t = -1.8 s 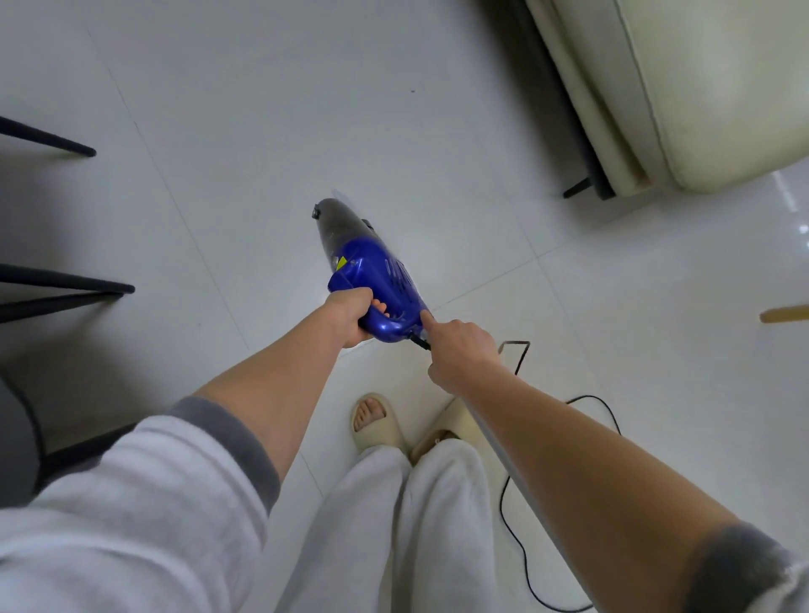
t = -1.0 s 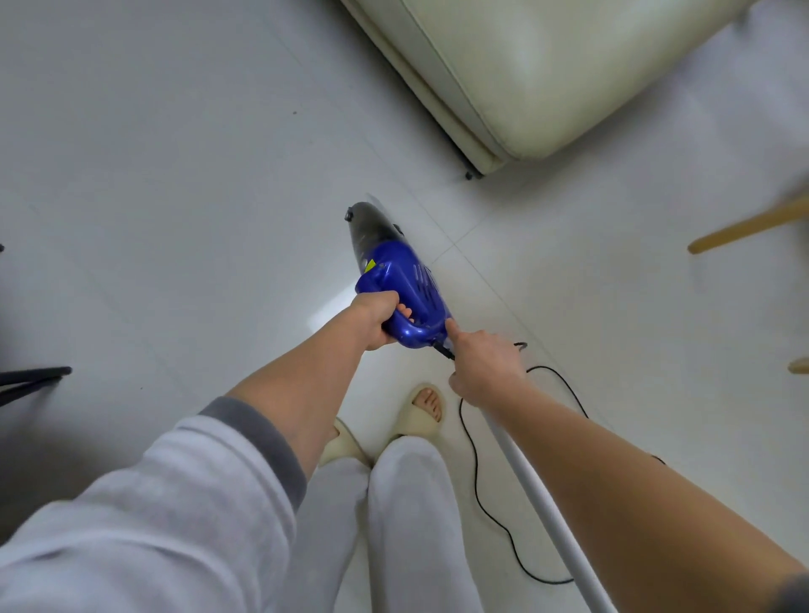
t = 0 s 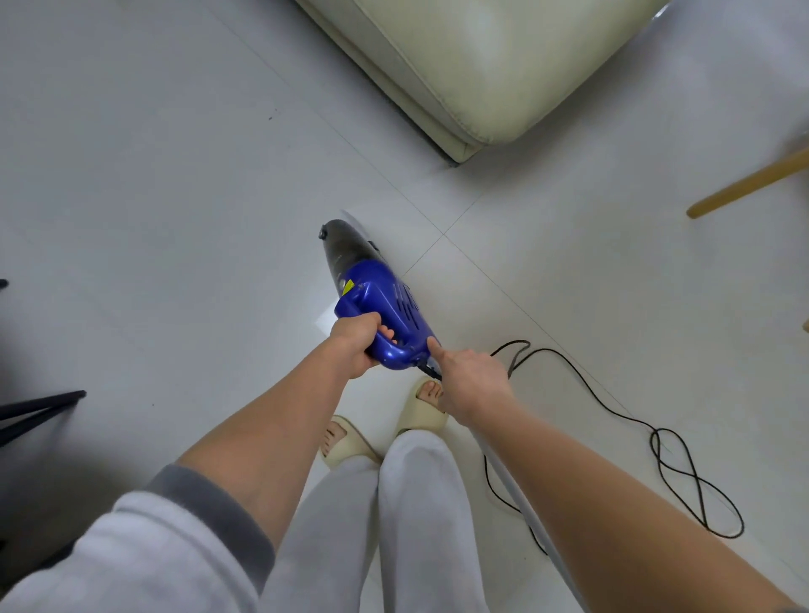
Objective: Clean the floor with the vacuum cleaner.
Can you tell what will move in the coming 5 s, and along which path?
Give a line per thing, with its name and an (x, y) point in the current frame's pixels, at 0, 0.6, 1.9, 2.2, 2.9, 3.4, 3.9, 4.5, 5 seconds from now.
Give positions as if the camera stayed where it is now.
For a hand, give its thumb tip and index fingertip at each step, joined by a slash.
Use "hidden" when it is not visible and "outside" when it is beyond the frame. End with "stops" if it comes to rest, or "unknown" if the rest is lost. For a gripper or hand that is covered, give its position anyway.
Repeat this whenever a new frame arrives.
blue corded stick vacuum cleaner: (383, 301) (354, 280) (467, 263) (455, 270) (359, 255) (222, 256) (145, 267) (164, 250) (233, 231)
left hand: (385, 333)/(389, 323) (357, 312)/(362, 302) (460, 289)/(466, 285) (447, 297)/(452, 292) (358, 276)/(363, 274) (229, 281)/(233, 275) (158, 293)/(159, 287) (177, 278)/(177, 270) (242, 264)/(244, 254)
right hand: (446, 377)/(431, 326) (421, 359)/(403, 310) (507, 363)/(502, 309) (490, 373)/(486, 320) (400, 352)/(399, 303) (282, 338)/(271, 297) (211, 342)/(200, 302) (232, 311)/(219, 275) (297, 297)/(284, 259)

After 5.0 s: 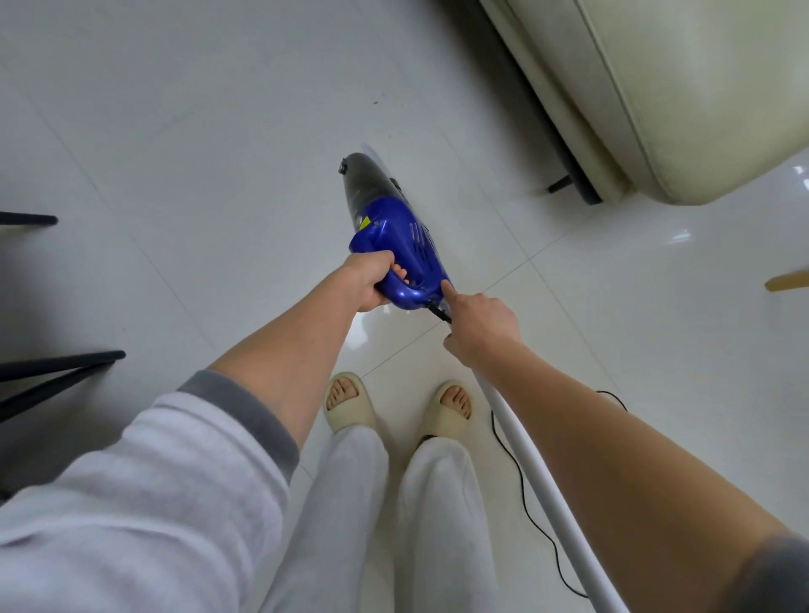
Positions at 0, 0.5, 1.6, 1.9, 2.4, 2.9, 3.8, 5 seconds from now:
blue corded stick vacuum cleaner: (401, 240) (471, 243) (462, 247) (497, 236) (526, 247) (505, 260) (452, 172) (491, 121)
left hand: (398, 274)/(403, 265) (460, 274)/(467, 269) (447, 278)/(454, 272) (481, 261)/(490, 258) (505, 267)/(513, 268) (487, 275)/(493, 276) (438, 195)/(444, 194) (475, 147)/(483, 142)
right hand: (462, 325)/(446, 280) (516, 338)/(505, 289) (501, 347)/(495, 293) (531, 333)/(525, 287) (537, 350)/(545, 300) (509, 365)/(514, 325) (471, 271)/(474, 232) (523, 219)/(518, 175)

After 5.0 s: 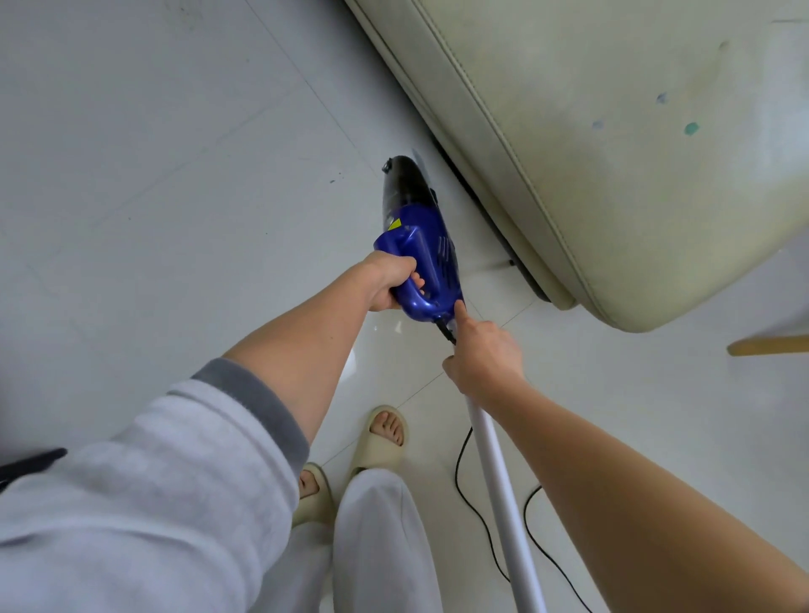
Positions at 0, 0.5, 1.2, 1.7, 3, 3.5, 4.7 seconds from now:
blue corded stick vacuum cleaner: (426, 250) (418, 248) (303, 286) (245, 294) (254, 310) (179, 357) (118, 250)
left hand: (412, 273)/(419, 272) (404, 267)/(409, 267) (297, 313)/(299, 310) (239, 322)/(242, 318) (252, 341)/(254, 335) (187, 386)/(188, 380) (123, 286)/(121, 278)
right hand: (462, 353)/(457, 301) (452, 350)/(453, 295) (355, 387)/(348, 332) (292, 399)/(290, 347) (316, 409)/(305, 350) (249, 454)/(238, 397) (180, 335)/(179, 299)

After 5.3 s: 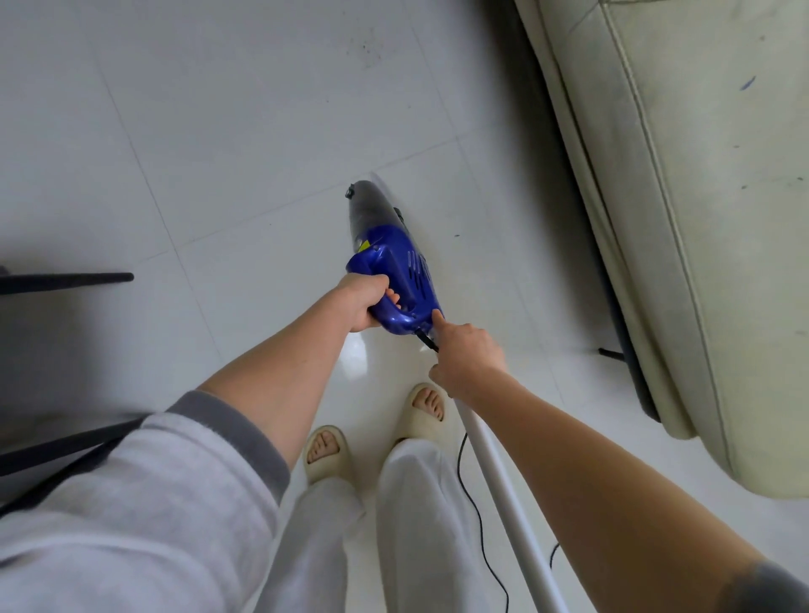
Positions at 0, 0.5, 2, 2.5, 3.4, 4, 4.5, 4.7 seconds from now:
blue corded stick vacuum cleaner: (398, 268) (482, 296) (515, 341) (506, 315) (542, 294) (558, 301) (541, 282) (543, 294)
left hand: (388, 294)/(394, 290) (465, 315)/(475, 317) (497, 358)/(505, 361) (480, 337)/(491, 335) (514, 315)/(526, 313) (535, 318)/(544, 320) (524, 297)/(534, 300) (527, 313)/(536, 314)
right hand: (445, 356)/(435, 303) (509, 397)/(510, 346) (537, 447)/(535, 397) (528, 412)/(527, 369) (566, 385)/(565, 336) (574, 405)/(575, 350) (551, 390)/(554, 333) (559, 405)/(564, 343)

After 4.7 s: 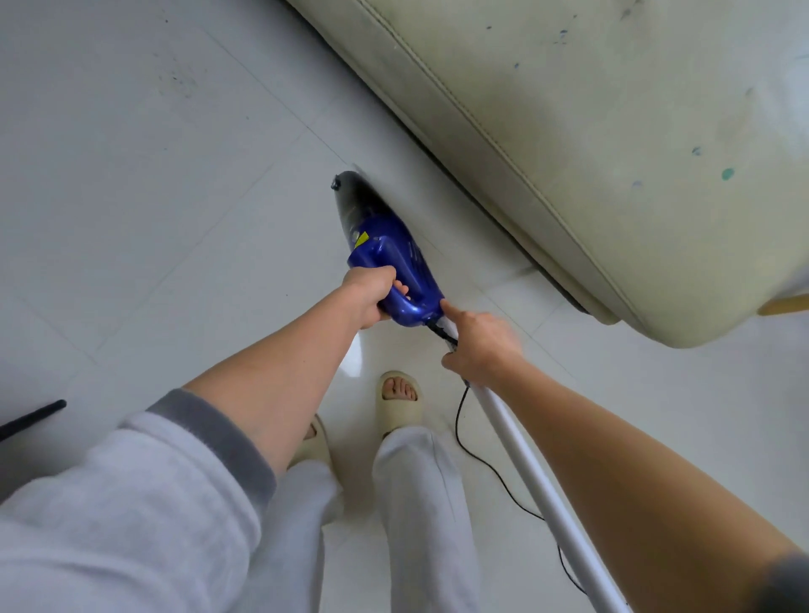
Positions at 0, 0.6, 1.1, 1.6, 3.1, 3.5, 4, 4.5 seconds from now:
blue corded stick vacuum cleaner: (397, 257) (417, 311) (356, 303) (319, 227) (235, 262) (153, 352) (95, 413) (119, 419)
left hand: (393, 281)/(398, 279) (402, 329)/(408, 333) (344, 321)/(346, 324) (309, 252)/(310, 250) (241, 293)/(237, 287) (169, 375)/(167, 372) (124, 434)/(112, 432) (140, 440)/(141, 437)
right hand: (454, 358)/(441, 294) (419, 420)/(438, 373) (373, 413)/(379, 364) (362, 319)/(357, 265) (317, 323)/(288, 276) (242, 397)/(217, 356) (178, 435)/(146, 398) (199, 478)/(176, 430)

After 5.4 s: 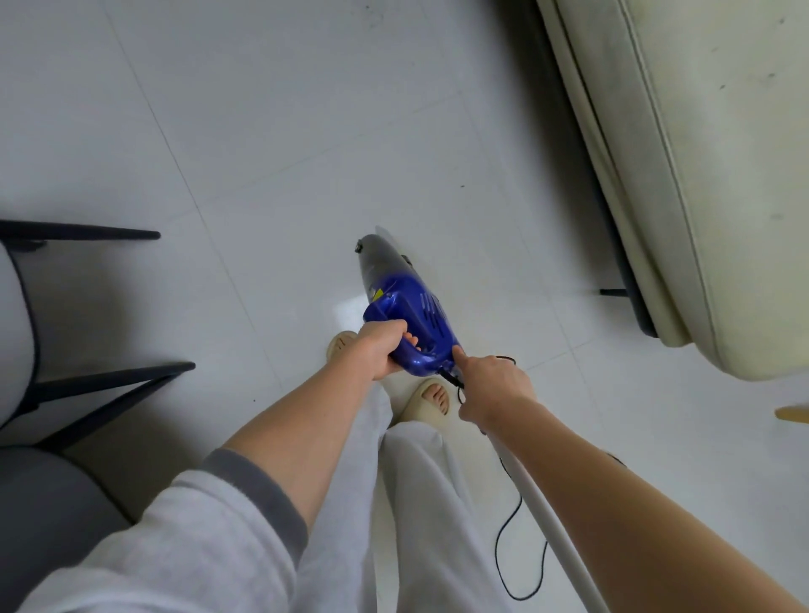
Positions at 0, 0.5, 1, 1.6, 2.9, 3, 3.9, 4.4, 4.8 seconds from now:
blue corded stick vacuum cleaner: (412, 313) (408, 315) (407, 277) (518, 275) (519, 330) (512, 327) (588, 332) (549, 286) (562, 303)
left hand: (408, 340)/(412, 333) (402, 343)/(405, 336) (400, 294)/(407, 291) (511, 288)/(516, 289) (515, 346)/(521, 347) (506, 342)/(512, 345) (574, 349)/(582, 352) (529, 293)/(535, 298) (542, 308)/(548, 316)
right hand: (472, 391)/(456, 337) (465, 397)/(451, 353) (458, 346)/(450, 323) (537, 360)/(529, 336) (559, 426)/(545, 386) (549, 420)/(536, 383) (594, 422)/(595, 385) (521, 372)/(533, 344) (521, 381)/(536, 359)

